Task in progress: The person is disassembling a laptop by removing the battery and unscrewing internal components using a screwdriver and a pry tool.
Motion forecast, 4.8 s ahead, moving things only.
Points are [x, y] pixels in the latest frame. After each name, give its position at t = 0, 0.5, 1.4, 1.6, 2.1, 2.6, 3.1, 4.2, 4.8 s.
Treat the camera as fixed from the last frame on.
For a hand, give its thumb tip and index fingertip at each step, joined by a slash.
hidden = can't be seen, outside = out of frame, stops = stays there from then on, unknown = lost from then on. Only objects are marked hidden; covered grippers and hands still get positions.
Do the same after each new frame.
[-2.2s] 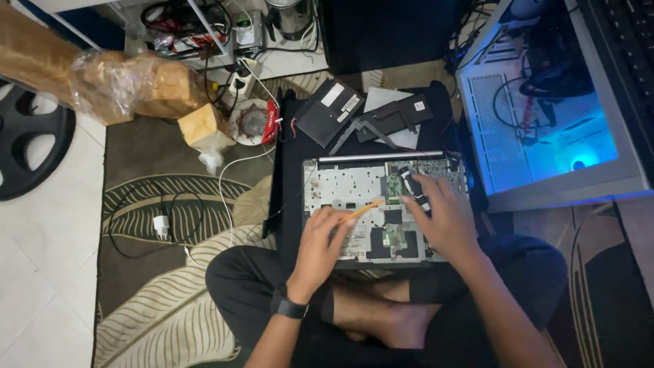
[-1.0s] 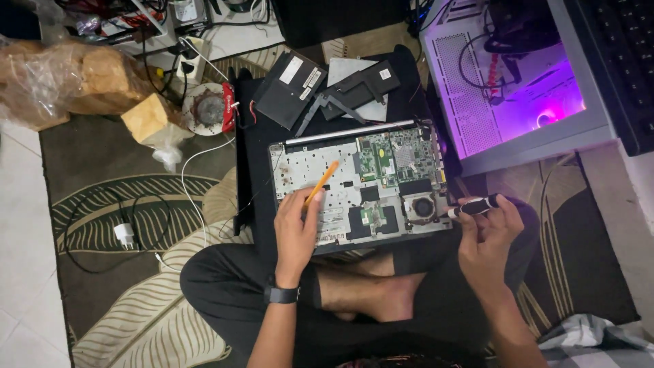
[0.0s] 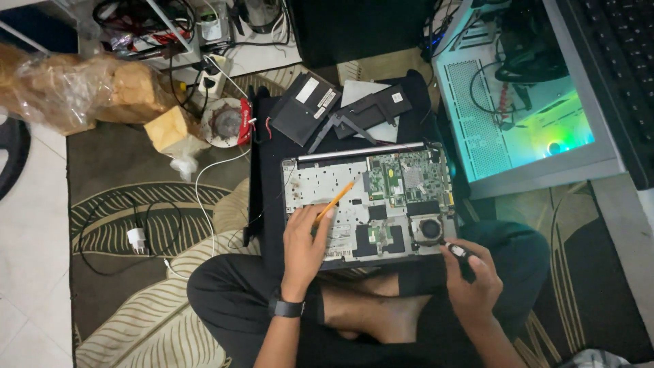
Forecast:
small orange-handled brush: [336, 200] [335, 201] [345, 210] [349, 204] [350, 203] [346, 205] [345, 206] [339, 216] [339, 216]
black and white screwdriver: [459, 251] [472, 243] [476, 246] [472, 247] [473, 243] [469, 240] [469, 243] [514, 221] [483, 215]
left hand: [332, 214]/[337, 211] [331, 214]/[336, 210] [339, 218]/[338, 199] [336, 217]/[339, 202] [331, 215]/[337, 204] [328, 214]/[333, 204] [328, 213]/[332, 205] [381, 248]/[389, 240] [359, 187]/[361, 188]
right hand: [443, 253]/[469, 253] [452, 246]/[491, 241] [454, 248]/[498, 249] [444, 252]/[495, 246] [445, 250]/[485, 242] [446, 246]/[465, 239] [451, 249]/[485, 241] [485, 229]/[555, 208] [460, 225]/[520, 200]

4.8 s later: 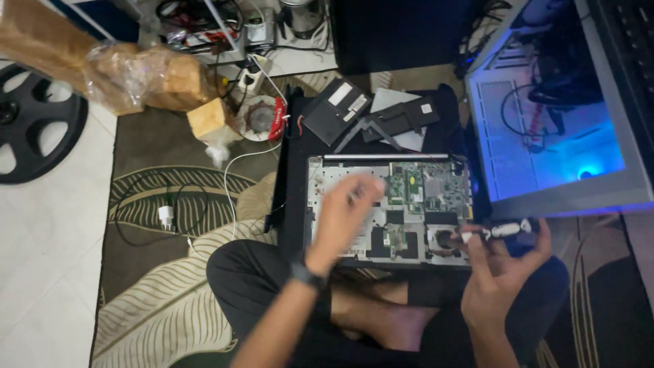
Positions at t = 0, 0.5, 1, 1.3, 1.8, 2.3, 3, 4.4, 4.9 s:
black and white screwdriver: [500, 231] [504, 260] [489, 249] [461, 247] [459, 246] [449, 259] [448, 260] [451, 258] [453, 262]
left hand: [381, 188]/[383, 190] [336, 120]/[323, 125] [400, 212]/[402, 208] [434, 271]/[434, 225] [433, 270]/[431, 226] [429, 269]/[436, 226] [433, 268]/[438, 226] [434, 272]/[439, 229] [435, 271]/[441, 232]
right hand: [476, 238]/[539, 221] [482, 265]/[532, 251] [467, 257]/[519, 241] [439, 251]/[492, 236] [439, 250]/[483, 239] [434, 264]/[463, 253] [429, 269]/[465, 258] [441, 269]/[469, 254] [441, 266]/[466, 253]

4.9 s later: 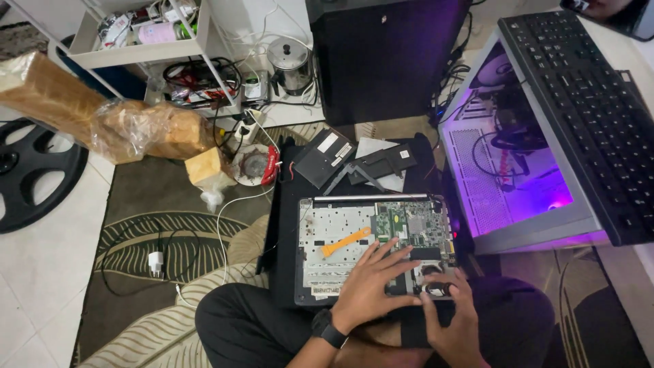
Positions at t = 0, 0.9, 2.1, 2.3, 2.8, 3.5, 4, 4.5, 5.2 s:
small orange-handled brush: [346, 241] [346, 241] [346, 241] [346, 241] [346, 241] [346, 241] [346, 241] [334, 237] [436, 312]
black and white screwdriver: [436, 291] [455, 279] [434, 256] [435, 254] [478, 271] [429, 268] [361, 257] stops
laptop cooling fan: [430, 271] [430, 271] [430, 271] [430, 271] [428, 272] [359, 255] [308, 292] [319, 305] [360, 301]
left hand: [420, 300]/[422, 262] [412, 287]/[415, 286] [318, 167]/[323, 159] [314, 165]/[318, 153] [428, 275]/[419, 244] [352, 251]/[356, 239] [324, 300]/[305, 276] [323, 302]/[318, 285] [335, 279]/[376, 275]
right hand: [426, 296]/[446, 281] [430, 293]/[481, 269] [415, 267]/[455, 242] [415, 267]/[456, 241] [466, 273]/[513, 259] [423, 279]/[439, 239] [370, 255]/[366, 234] [347, 240]/[346, 235] [427, 317]/[418, 312]

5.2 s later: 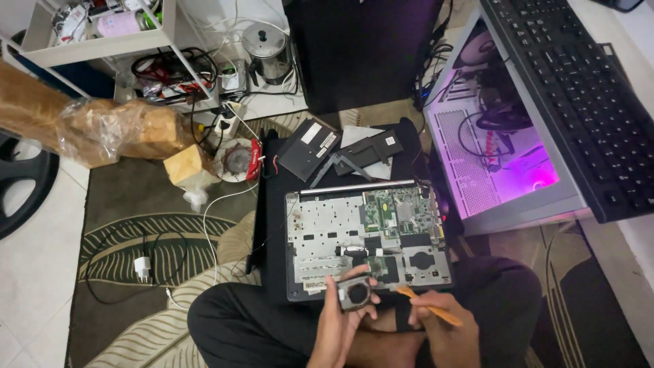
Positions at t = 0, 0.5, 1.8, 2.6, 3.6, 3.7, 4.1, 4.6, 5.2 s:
small orange-handled brush: [431, 308] [402, 288] [394, 298] [396, 296] [396, 307] [396, 307] [390, 303] [391, 323] [372, 321]
laptop cooling fan: [355, 293] [364, 289] [362, 306] [356, 303] [360, 305] [360, 305] [359, 302] [361, 306] [352, 305]
left hand: [329, 275]/[369, 267] [339, 278]/[373, 261] [341, 277]/[377, 285] [365, 300]/[358, 294] [369, 302]/[363, 297] [369, 302]/[364, 298] [368, 296]/[366, 292] [366, 292]/[365, 304] [354, 288]/[359, 292]
right hand: [422, 307]/[413, 302] [405, 292]/[394, 302] [394, 302]/[385, 307] [392, 301]/[388, 303] [383, 303]/[378, 305] [384, 305]/[381, 310] [382, 305]/[376, 300] [374, 323]/[374, 322] [376, 327]/[372, 314]

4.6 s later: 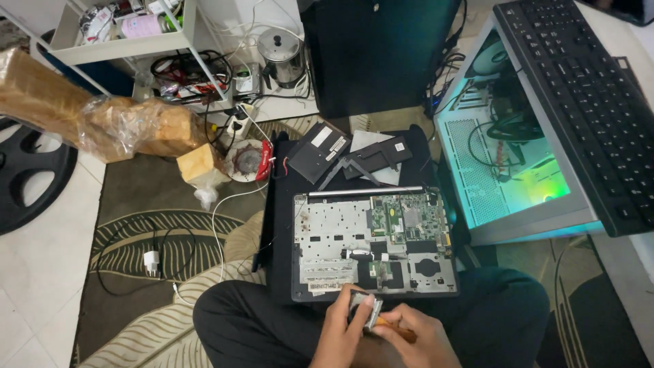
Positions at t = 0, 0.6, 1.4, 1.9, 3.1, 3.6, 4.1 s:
small orange-handled brush: [393, 328] [375, 324] [378, 310] [419, 283] [401, 319] [403, 312] [426, 284]
laptop cooling fan: [365, 309] [356, 307] [356, 310] [332, 299] [359, 291] [373, 294] [373, 306]
left hand: [370, 295]/[369, 307] [358, 290]/[363, 295] [361, 293]/[365, 299] [350, 293]/[340, 288] [339, 275]/[368, 264] [355, 281]/[383, 264] [358, 285]/[378, 271]
right hand: [376, 327]/[377, 326] [379, 331]/[375, 318] [380, 315]/[377, 306] [428, 294]/[409, 295] [384, 319]/[382, 333] [384, 310]/[377, 316] [414, 275]/[403, 291]

